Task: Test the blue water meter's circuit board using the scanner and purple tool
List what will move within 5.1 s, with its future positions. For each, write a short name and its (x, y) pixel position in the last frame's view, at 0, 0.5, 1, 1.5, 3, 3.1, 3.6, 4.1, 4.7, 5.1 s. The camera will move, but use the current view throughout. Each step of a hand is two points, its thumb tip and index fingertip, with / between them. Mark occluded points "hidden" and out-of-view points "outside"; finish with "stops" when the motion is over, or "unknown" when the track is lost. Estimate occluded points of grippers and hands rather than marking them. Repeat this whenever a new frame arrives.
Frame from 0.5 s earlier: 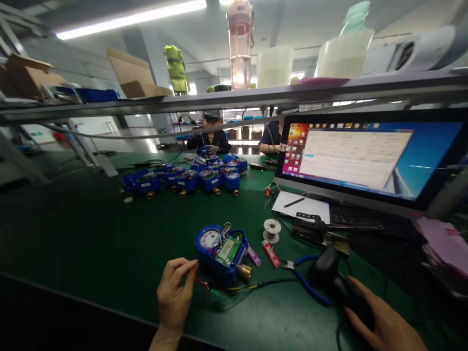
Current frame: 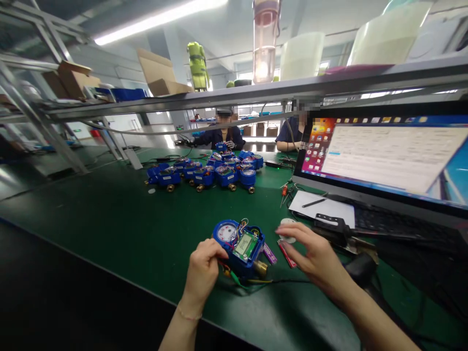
blue water meter with exposed circuit board: (239, 246) (245, 249) (243, 248) (244, 248) (246, 250) (245, 250) (242, 255) (239, 252) (244, 250) (244, 248)
purple lighter: (269, 253) (269, 253) (269, 253) (269, 253) (268, 225) (271, 227) (266, 233) (266, 266) (272, 276) (288, 256)
left hand: (212, 253)/(224, 256) (241, 234)/(242, 226) (234, 223)/(239, 226) (240, 224)/(242, 226) (243, 223)/(245, 227) (243, 224)/(245, 227) (237, 227)/(238, 232) (238, 269)/(233, 237) (253, 258)/(255, 255) (260, 258)/(264, 256)
right hand: (283, 242)/(275, 235) (244, 224)/(242, 227) (247, 221)/(249, 223) (244, 222)/(246, 225) (262, 225)/(265, 228) (261, 229)/(265, 233) (254, 231)/(256, 241) (249, 259)/(254, 270) (256, 270)/(256, 276) (278, 253)/(274, 265)

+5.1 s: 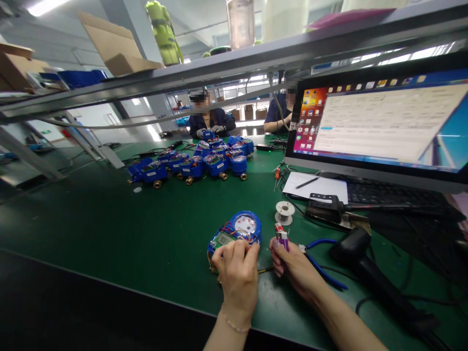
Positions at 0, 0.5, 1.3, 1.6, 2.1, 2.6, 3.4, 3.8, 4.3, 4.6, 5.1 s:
purple lighter: (283, 243) (269, 252) (269, 253) (270, 253) (270, 253) (269, 252) (269, 251) (268, 251) (265, 249) stops
right hand: (273, 241)/(270, 253) (265, 233)/(270, 262) (264, 240)/(271, 266) (263, 240)/(271, 266) (263, 241)/(272, 266) (262, 238)/(270, 264) (262, 235)/(268, 264) (260, 234)/(267, 263) (258, 232)/(265, 261) (257, 230)/(265, 260) (259, 229)/(265, 258)

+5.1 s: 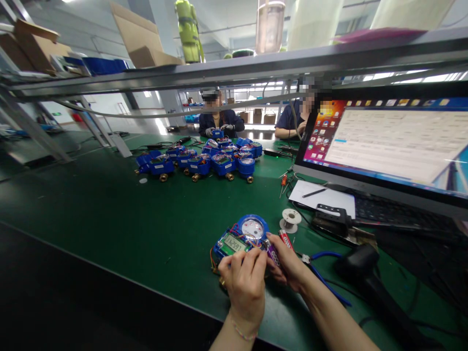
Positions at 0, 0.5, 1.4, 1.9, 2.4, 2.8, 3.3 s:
blue water meter with exposed circuit board: (242, 241) (243, 241) (242, 241) (242, 242) (242, 242) (241, 242) (243, 252)
right hand: (267, 234)/(272, 265) (266, 238)/(273, 266) (266, 237)/(273, 265) (271, 241)/(278, 269) (271, 240)/(279, 274) (275, 235)/(278, 270) (266, 246)/(263, 252)

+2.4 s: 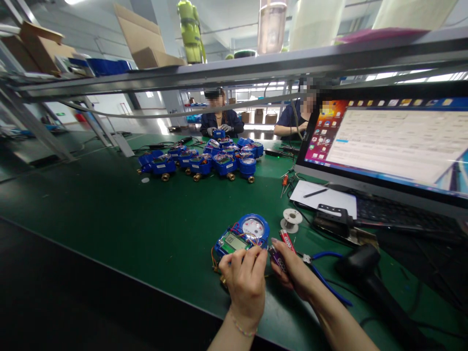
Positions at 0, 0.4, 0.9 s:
blue water meter with exposed circuit board: (243, 241) (242, 241) (244, 251)
left hand: (263, 256)/(268, 251) (264, 257)/(268, 251) (252, 231)/(258, 231)
right hand: (272, 239)/(280, 272) (275, 235)/(279, 269) (267, 245)/(264, 251)

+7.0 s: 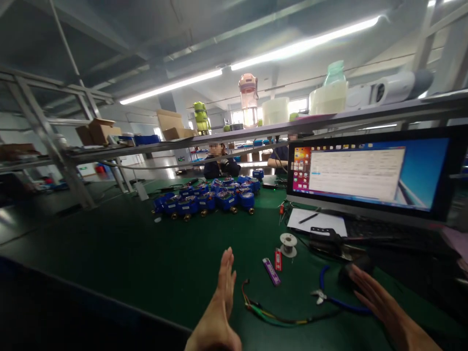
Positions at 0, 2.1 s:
left hand: (251, 333)/(225, 254) (219, 285)/(209, 215)
right hand: outside/(360, 276) (296, 270)/(270, 206)

